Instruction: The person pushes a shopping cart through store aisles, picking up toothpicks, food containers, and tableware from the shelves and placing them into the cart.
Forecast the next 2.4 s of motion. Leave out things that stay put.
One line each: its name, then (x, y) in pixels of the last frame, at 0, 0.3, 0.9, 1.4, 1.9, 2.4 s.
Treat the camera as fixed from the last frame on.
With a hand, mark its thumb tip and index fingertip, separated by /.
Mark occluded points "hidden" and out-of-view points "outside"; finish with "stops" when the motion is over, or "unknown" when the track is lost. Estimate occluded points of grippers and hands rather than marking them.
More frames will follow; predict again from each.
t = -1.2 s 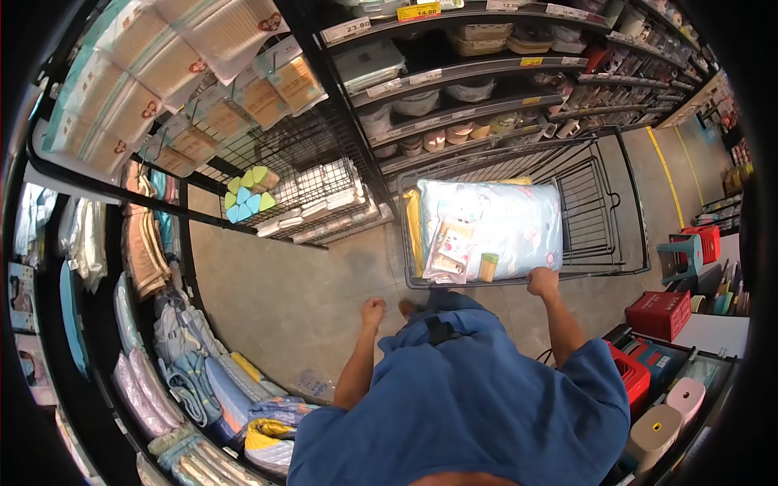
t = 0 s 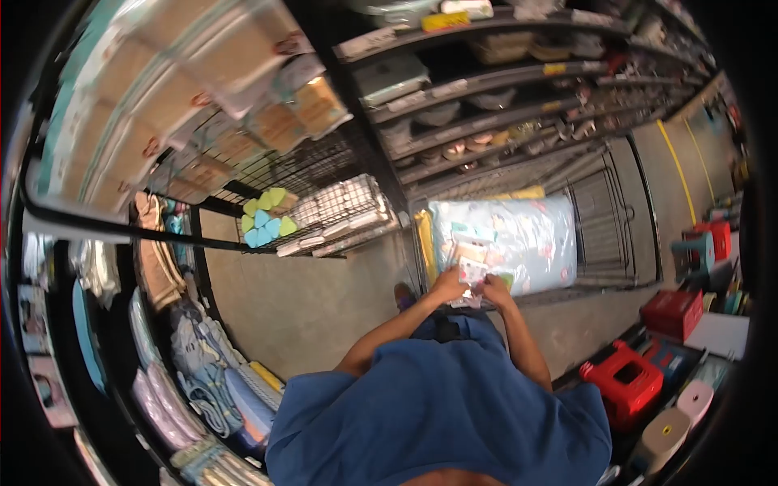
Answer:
small white and pink cotton swab box: (472, 273) (469, 262) (371, 224) (366, 220) hidden hidden
left hand: (467, 285)/(460, 269) (457, 284)/(454, 264) (369, 247)/(348, 228) (352, 235)/(332, 218) (389, 303)/(388, 290) (453, 285)/(455, 274)
right hand: (479, 287)/(479, 284) (469, 286)/(474, 278) (374, 246)/(369, 219) (365, 228)/(372, 199) (483, 268)/(483, 263) (479, 281)/(480, 280)

